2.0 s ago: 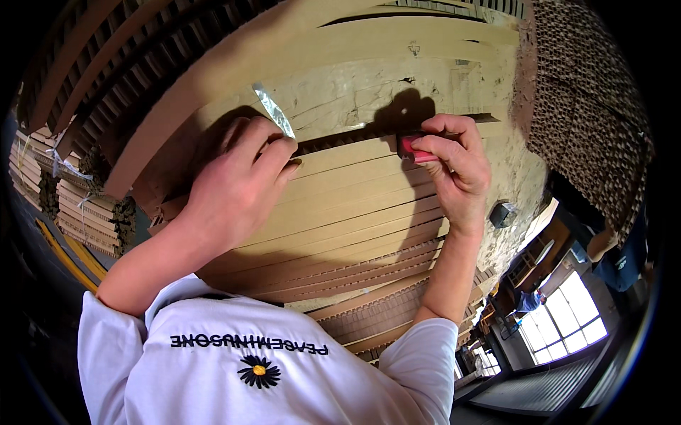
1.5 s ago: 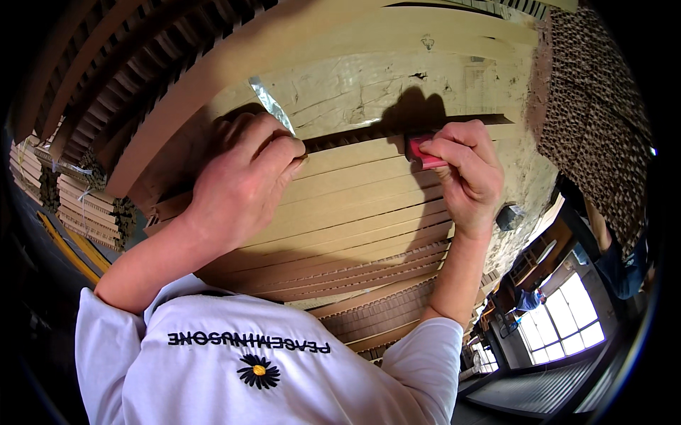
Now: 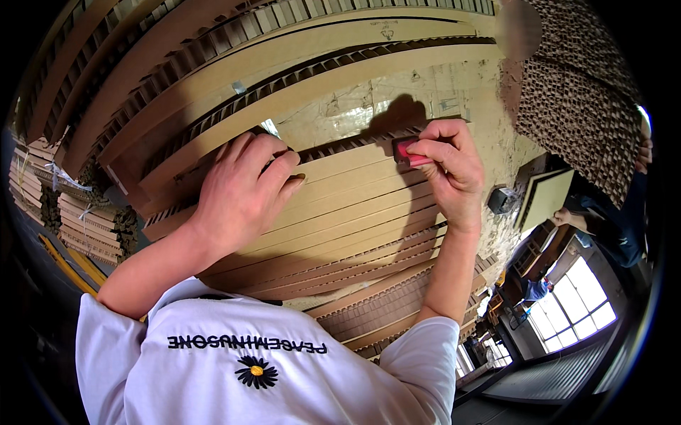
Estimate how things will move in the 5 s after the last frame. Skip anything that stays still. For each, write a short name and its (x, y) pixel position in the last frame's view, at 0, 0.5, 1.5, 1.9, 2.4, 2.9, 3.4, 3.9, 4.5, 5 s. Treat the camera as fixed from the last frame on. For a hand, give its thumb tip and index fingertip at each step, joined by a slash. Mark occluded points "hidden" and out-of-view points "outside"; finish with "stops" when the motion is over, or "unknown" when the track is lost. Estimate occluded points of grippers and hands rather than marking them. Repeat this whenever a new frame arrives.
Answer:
red and black hand stamp: (411, 152) (410, 150) (467, 169) (374, 182) (374, 179) (373, 177) (365, 177) (449, 163) (372, 193) (370, 187)
honeycomb cardboard strip: (325, 163) (323, 163) (322, 97) (272, 112) stops
honeycomb cardboard strip: (329, 186) (329, 186) (329, 186) (303, 191) (297, 188) (307, 184) (309, 178) (302, 161) (291, 195) (291, 192)
left hand: (289, 184)/(291, 161) (292, 183)/(292, 161) (291, 118)/(287, 116) (283, 191)/(285, 178) (276, 192)/(276, 183) (292, 188)/(285, 183) (298, 184)/(288, 182) (293, 169)/(282, 166) (271, 206)/(265, 201) (273, 205)/(266, 197)
right hand: (408, 160)/(411, 148) (409, 158)/(411, 145) (457, 179)/(471, 170) (375, 188)/(373, 178) (371, 188)/(376, 177) (380, 180)/(372, 173) (369, 180)/(369, 174) (459, 172)/(458, 163) (373, 196)/(373, 190) (369, 192)/(371, 182)

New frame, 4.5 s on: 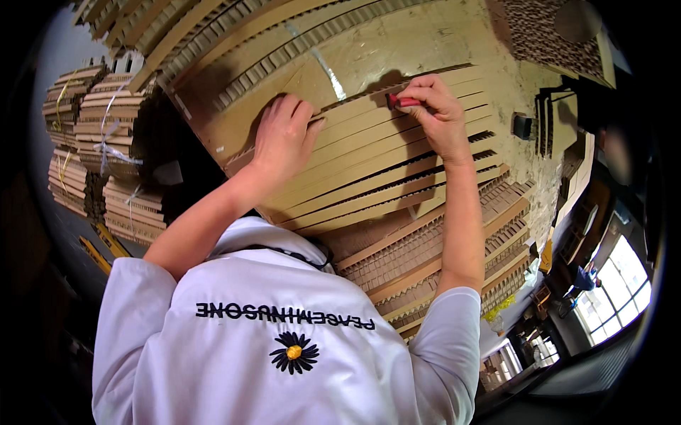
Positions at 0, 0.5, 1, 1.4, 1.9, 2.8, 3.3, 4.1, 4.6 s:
red and black hand stamp: (401, 101) (398, 95) (397, 96) (398, 98) (423, 115) (405, 112) (404, 113) (458, 122) (407, 133)
honeycomb cardboard strip: (335, 113) (335, 114) (344, 110) (352, 106) (347, 72) (308, 77) (308, 77) hidden hidden
honeycomb cardboard strip: (340, 130) (340, 130) (340, 130) (340, 130) (340, 130) (349, 127) (350, 129) (298, 43) (308, 66)
left hand: (319, 121)/(313, 115) (321, 123)/(314, 114) (333, 112)/(330, 107) (343, 107)/(338, 106) (333, 83)/(332, 80) (333, 132)/(330, 127) (333, 132)/(331, 128) (312, 40)/(306, 32) (332, 144)/(329, 139)
right hand: (403, 105)/(401, 97) (399, 101)/(398, 90) (399, 99)/(397, 90) (398, 101)/(395, 92) (422, 123)/(425, 112) (405, 117)/(403, 108) (410, 116)/(401, 109) (455, 132)/(463, 122) (410, 138)/(407, 130)

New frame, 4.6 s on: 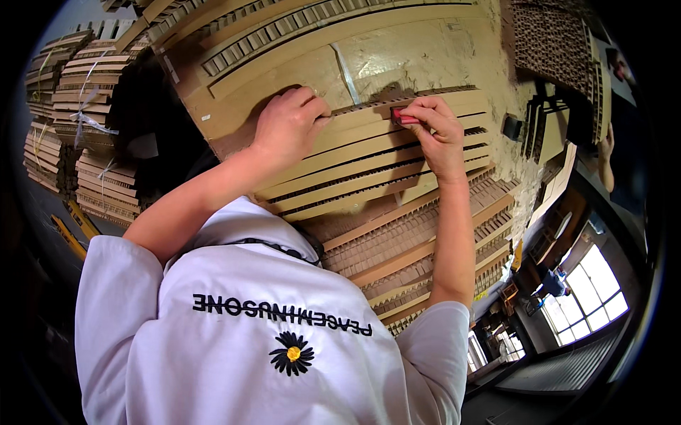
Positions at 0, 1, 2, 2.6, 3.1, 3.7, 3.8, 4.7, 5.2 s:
red and black hand stamp: (403, 116) (398, 111) (457, 168) (333, 141) (375, 98) (364, 91) (363, 91) (362, 89) (377, 106)
honeycomb cardboard strip: (349, 119) (345, 120) outside (315, 31) stops
honeycomb cardboard strip: (353, 136) (353, 136) (353, 136) (328, 87) (305, 89) (298, 89) (298, 89) (298, 89) (307, 88)
honeycomb cardboard strip: (356, 151) (356, 151) (356, 151) (327, 105) (300, 106) (294, 108) stops
honeycomb cardboard strip: (360, 166) (360, 166) (360, 166) (326, 122) (299, 122) stops
honeycomb cardboard strip: (363, 181) (363, 181) (363, 181) (325, 139) (297, 138) stops
honeycomb cardboard strip: (366, 193) (366, 193) (366, 193) (322, 156) (297, 154) stops
left hand: (323, 120)/(322, 114) (323, 123)/(321, 117) (328, 15)/(324, 0) (285, 164)/(295, 94) (266, 161)/(280, 95) unknown
right hand: (405, 121)/(404, 112) (402, 115)/(402, 107) (464, 176)/(464, 170) (336, 147)/(341, 136) (372, 103)/(376, 94) (365, 95)/(366, 86) (365, 95)/(366, 86) (363, 93)/(364, 83) (377, 111)/(381, 102)

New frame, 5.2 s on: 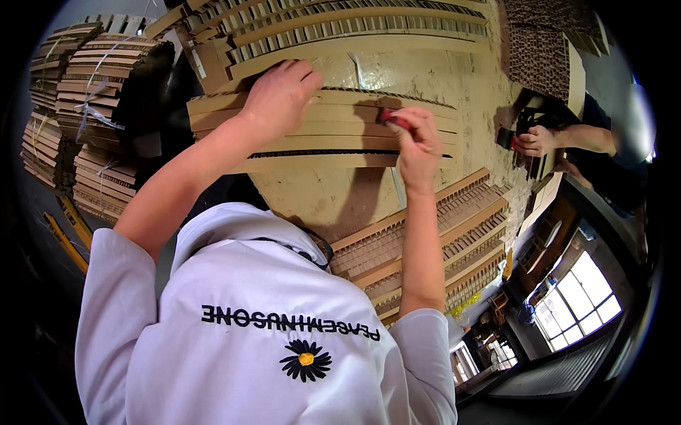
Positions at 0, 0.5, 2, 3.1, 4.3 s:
red and black hand stamp: (392, 118) (380, 118) (403, 130) (379, 136) (383, 154)
honeycomb cardboard strip: (330, 97) (327, 94) (330, 43) hidden hidden
honeycomb cardboard strip: (330, 113) (330, 113) (333, 115) (335, 44) hidden
honeycomb cardboard strip: (330, 129) (330, 129) (330, 129) (336, 130) (333, 49)
left hand: (311, 99)/(313, 88) (314, 90)/(314, 84) (329, 103)/(321, 97) (327, 129)/(326, 120) (318, 174)/(335, 135)
right hand: (391, 122)/(396, 114) (380, 123)/(382, 115) (397, 138)/(401, 131) (378, 140)/(379, 131) (382, 157)/(385, 148)

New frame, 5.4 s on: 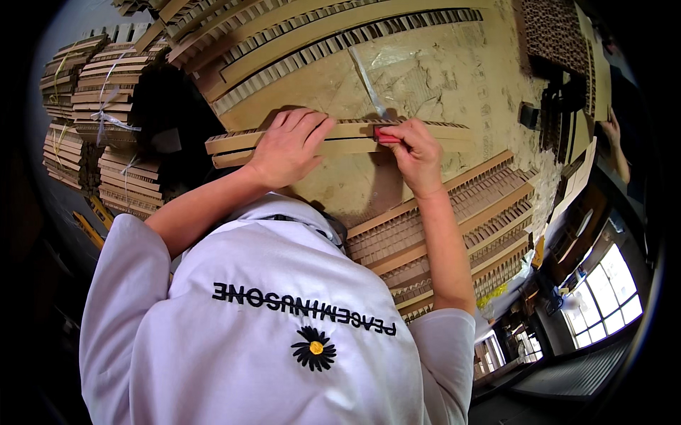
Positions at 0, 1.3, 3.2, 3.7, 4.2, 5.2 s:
red and black hand stamp: (386, 136) (391, 148) (409, 266) (400, 266) (395, 207) (408, 184)
honeycomb cardboard strip: (340, 147) (343, 146) hidden outside stops
honeycomb cardboard strip: hidden hidden (448, 232) (436, 209) (416, 142) (375, 57)
honeycomb cardboard strip: hidden hidden hidden hidden (425, 156) (386, 110)
honeycomb cardboard strip: hidden hidden hidden hidden (430, 177) (394, 130)
left hand: (316, 157)/(335, 126) (322, 155)/(347, 137) (400, 3)/outside (407, 219)/(399, 200) (373, 158)/(379, 131) (344, 113)/(369, 87)
right hand: (389, 138)/(385, 130) (389, 153)/(390, 143) (411, 268)/(416, 262) (402, 269)/(406, 265) (401, 211)/(401, 204) (412, 187)/(411, 182)

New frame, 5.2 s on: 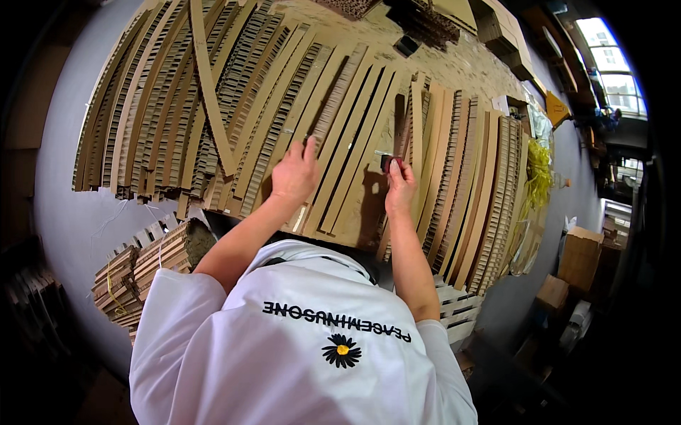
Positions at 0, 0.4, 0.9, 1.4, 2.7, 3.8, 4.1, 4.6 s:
red and black hand stamp: (390, 164) (400, 160) (431, 179) (422, 205) (406, 175) (406, 162) (398, 155) (399, 155)
honeycomb cardboard strip: (298, 122) (298, 122) (298, 122) (298, 122) (298, 122) (298, 122) (283, 127) (285, 136)
honeycomb cardboard strip: (415, 143) (418, 142) (405, 161) (390, 165) (372, 155) stops
honeycomb cardboard strip: hidden hidden (392, 171) hidden (381, 158) stops
honeycomb cardboard strip: hidden hidden hidden (404, 164) (401, 153) (399, 145) stops
left hand: (316, 165)/(312, 141) (310, 164)/(308, 157) (369, 188)/(364, 175) (392, 184)/(383, 149) (382, 176)/(387, 161) (340, 160)/(345, 148) (291, 157)/(287, 139) (297, 154)/(296, 143)
right hand: (393, 162)/(392, 160) (403, 156)/(403, 155) (437, 179)/(433, 177) (430, 206)/(424, 205) (412, 174)/(408, 173) (413, 161)/(409, 161) (404, 153)/(402, 153) (405, 153)/(403, 152)

